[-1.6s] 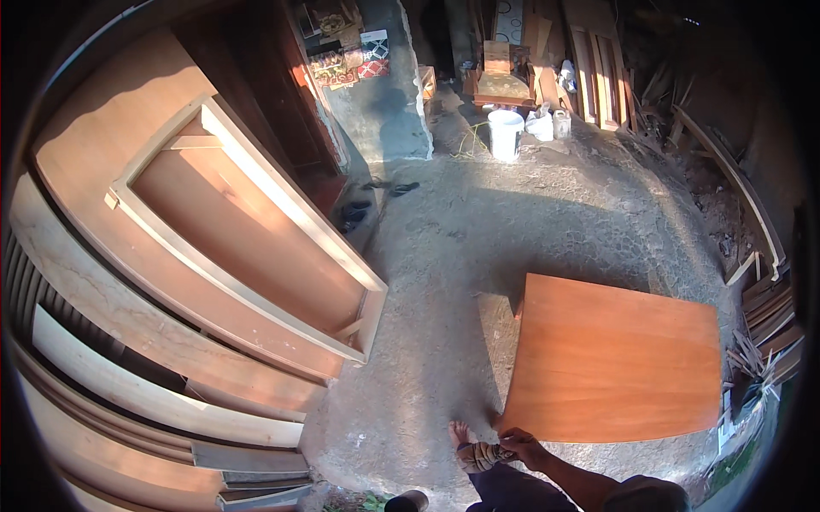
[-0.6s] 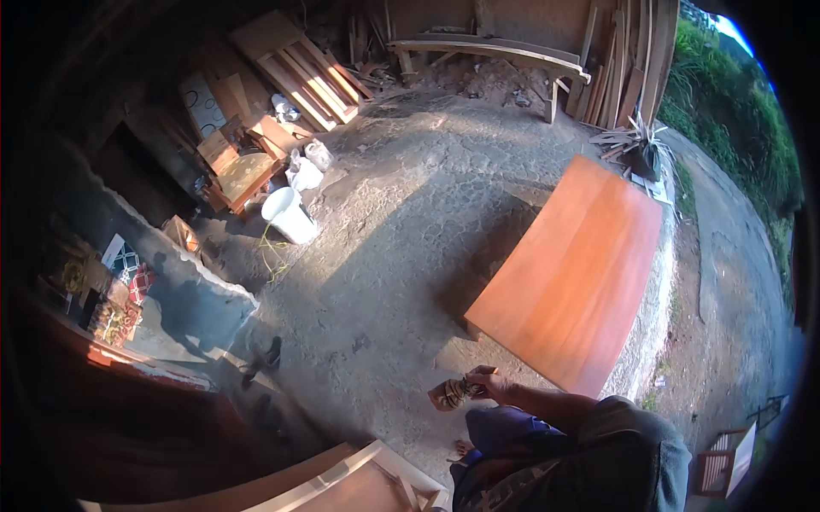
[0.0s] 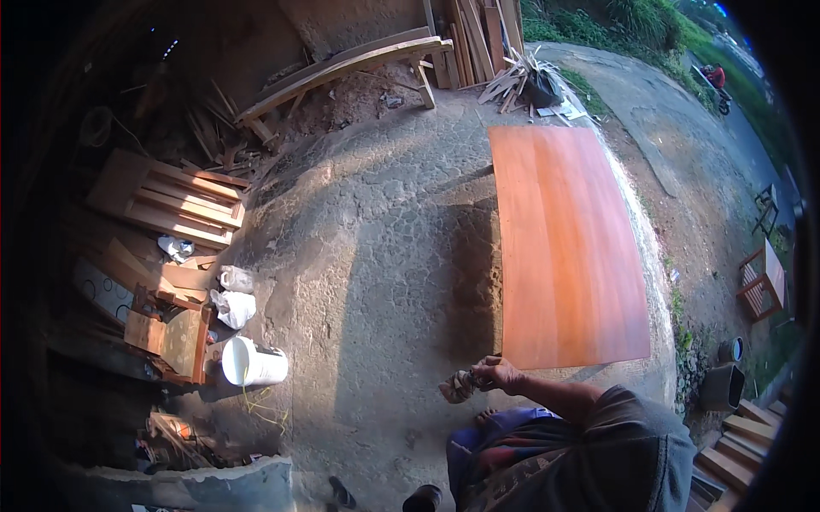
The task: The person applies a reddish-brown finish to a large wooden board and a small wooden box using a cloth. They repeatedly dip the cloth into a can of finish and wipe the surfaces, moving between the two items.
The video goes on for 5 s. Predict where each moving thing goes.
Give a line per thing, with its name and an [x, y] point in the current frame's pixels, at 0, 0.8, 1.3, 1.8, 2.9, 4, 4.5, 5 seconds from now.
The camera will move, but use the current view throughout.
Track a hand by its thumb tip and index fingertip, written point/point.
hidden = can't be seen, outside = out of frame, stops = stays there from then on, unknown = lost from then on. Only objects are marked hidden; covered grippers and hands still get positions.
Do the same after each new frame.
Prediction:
cloth-wrapped brush: [461, 384] [452, 262] [464, 217] [470, 208] [462, 174] [472, 183] [478, 179] [533, 203]
small metal can of finish: [423, 499] [340, 279] [400, 201] [450, 185] [462, 178] stops
left hand: [424, 483]/[424, 482] [331, 291]/[330, 293] [386, 217]/[382, 219] [438, 195]/[437, 197] [454, 189]/[454, 191] [452, 190]/[447, 193] [425, 191]/[423, 198] [438, 201]/[447, 198]
right hand: [475, 368]/[476, 370] [470, 264]/[469, 269] [478, 220]/[477, 226] [475, 209]/[476, 215] [462, 175]/[466, 176] [475, 182]/[475, 186] [486, 190]/[482, 187] [531, 208]/[531, 213]

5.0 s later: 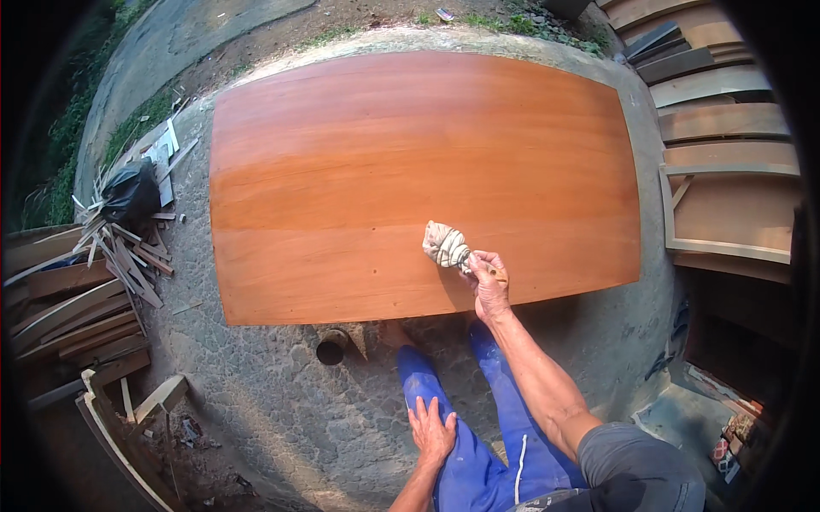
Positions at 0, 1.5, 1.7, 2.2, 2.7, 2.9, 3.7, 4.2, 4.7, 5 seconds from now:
cloth-wrapped brush: [450, 248] [607, 231] [507, 235] [275, 247] [205, 258] [217, 241] [440, 207] [614, 215] [650, 249] [616, 250]
left hand: [451, 416]/[429, 399] [438, 400]/[424, 390] [427, 398]/[415, 387] [410, 396]/[400, 385] [393, 395]/[386, 388] [394, 396]/[386, 387] [403, 393]/[394, 385] [432, 398]/[420, 390] [435, 410]/[422, 401] [428, 405]/[416, 397]
right hand: [473, 257]/[476, 255] [607, 237]/[610, 235] [506, 242]/[511, 238] [268, 257]/[274, 250] [210, 254]/[214, 254] [222, 238]/[225, 238] [451, 211]/[456, 211] [623, 221]/[625, 222] [651, 254]/[653, 253] [613, 257]/[618, 257]

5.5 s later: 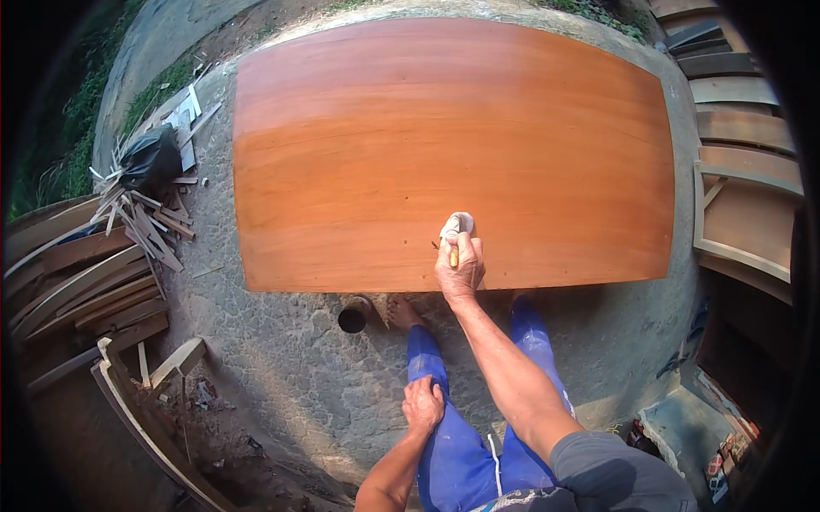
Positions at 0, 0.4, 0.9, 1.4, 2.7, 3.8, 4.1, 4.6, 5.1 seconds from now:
cloth-wrapped brush: [456, 230] [311, 232] [231, 245] [252, 255] [666, 252] [383, 270] [281, 281] [249, 277] [357, 329]
left hand: [437, 387]/[429, 377] [426, 393]/[424, 388] [432, 402]/[426, 395] [430, 405]/[418, 392] [446, 391]/[437, 383] [433, 402]/[428, 393] [426, 408]/[424, 402] [425, 408]/[421, 401] [441, 410]/[435, 400]
right hand: [445, 245]/[451, 241] [302, 245]/[306, 240] [227, 257]/[230, 252] [254, 264]/[258, 261] [670, 257]/[671, 258] [372, 286]/[379, 284] [274, 294]/[278, 289] [256, 278]/[261, 277] [364, 332]/[366, 327]

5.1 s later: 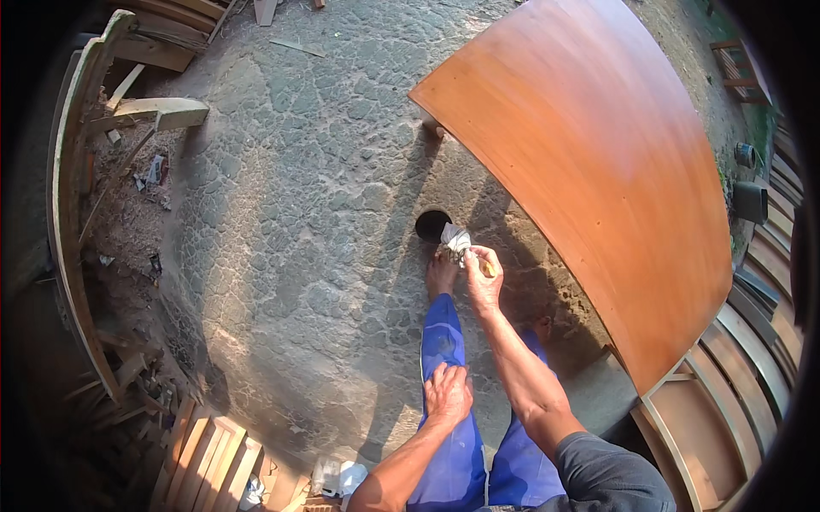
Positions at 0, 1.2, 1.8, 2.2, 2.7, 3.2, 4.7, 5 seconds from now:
cloth-wrapped brush: [459, 243] [449, 237] [539, 294] [612, 316] [638, 383] [643, 393] [408, 86] [514, 187]
left hand: [465, 384]/[462, 370] [464, 384]/[460, 369] [460, 379]/[455, 366] [462, 378]/[457, 367] [459, 377]/[453, 366] [462, 384]/[456, 375] [440, 389]/[431, 373] [445, 377]/[435, 363]
right hand: [467, 253]/[469, 250] [477, 243]/[475, 240] [558, 323]/[557, 318] [606, 331]/[608, 330] [635, 390]/[635, 391] [637, 395]/[638, 396] [403, 98]/[411, 98] [508, 204]/[511, 206]

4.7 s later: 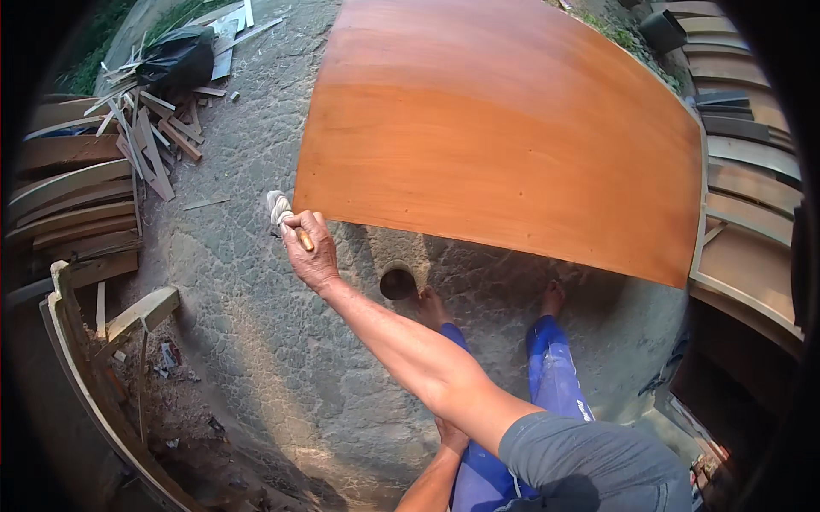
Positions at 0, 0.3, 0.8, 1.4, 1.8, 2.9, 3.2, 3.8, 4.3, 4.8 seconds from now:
cloth-wrapped brush: [282, 212] [420, 227] [619, 279] [674, 295] [694, 298] [412, 233] [314, 218] [449, 311] [529, 330] [519, 332]
left hand: [479, 409]/[466, 400] [477, 398]/[464, 391] [482, 389]/[472, 382] [489, 392]/[478, 387] [490, 393]/[480, 389] [482, 410]/[473, 402] [483, 409]/[474, 401] [473, 391]/[468, 383] [433, 352]/[430, 352] [386, 300]/[382, 301]
right hand: [285, 225]/[291, 219] [424, 245]/[429, 244] [623, 294]/[624, 294] [679, 304]/[677, 305] [690, 302]/[691, 302] [383, 253]/[395, 249] [291, 244]/[298, 236] [456, 324]/[461, 316] [540, 334]/[547, 327] [535, 335]/[538, 331]

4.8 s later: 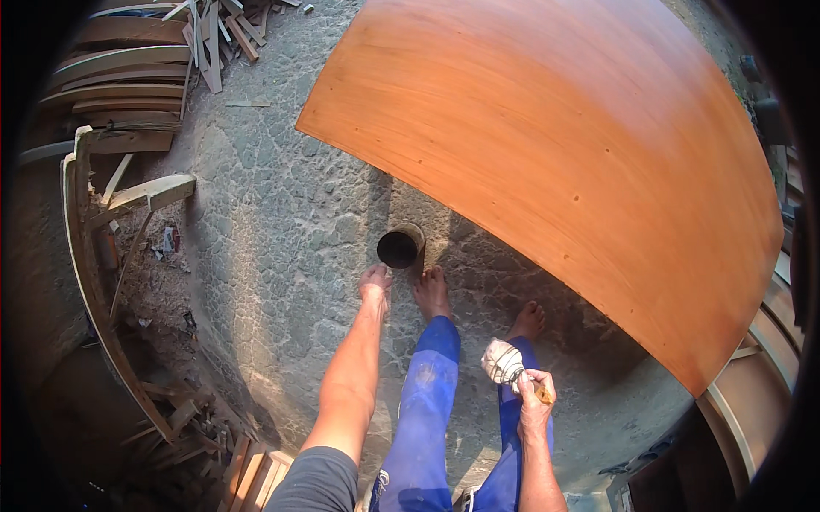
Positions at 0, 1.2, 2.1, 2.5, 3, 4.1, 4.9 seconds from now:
cloth-wrapped brush: [506, 365] [518, 385] [473, 367] [331, 199] outside hidden hidden
small metal can of finish: [400, 247] [327, 325] [221, 384] [160, 302] [108, 139] hidden hidden
left hand: [384, 265]/[382, 264] [310, 332]/[308, 332] [230, 376]/[228, 377] [176, 317]/[177, 318] [137, 122]/[139, 123] unknown
right hand: [521, 376]/[527, 373] [534, 392]/[542, 382] [489, 371]/[511, 364] [343, 191]/[373, 189] outside unknown

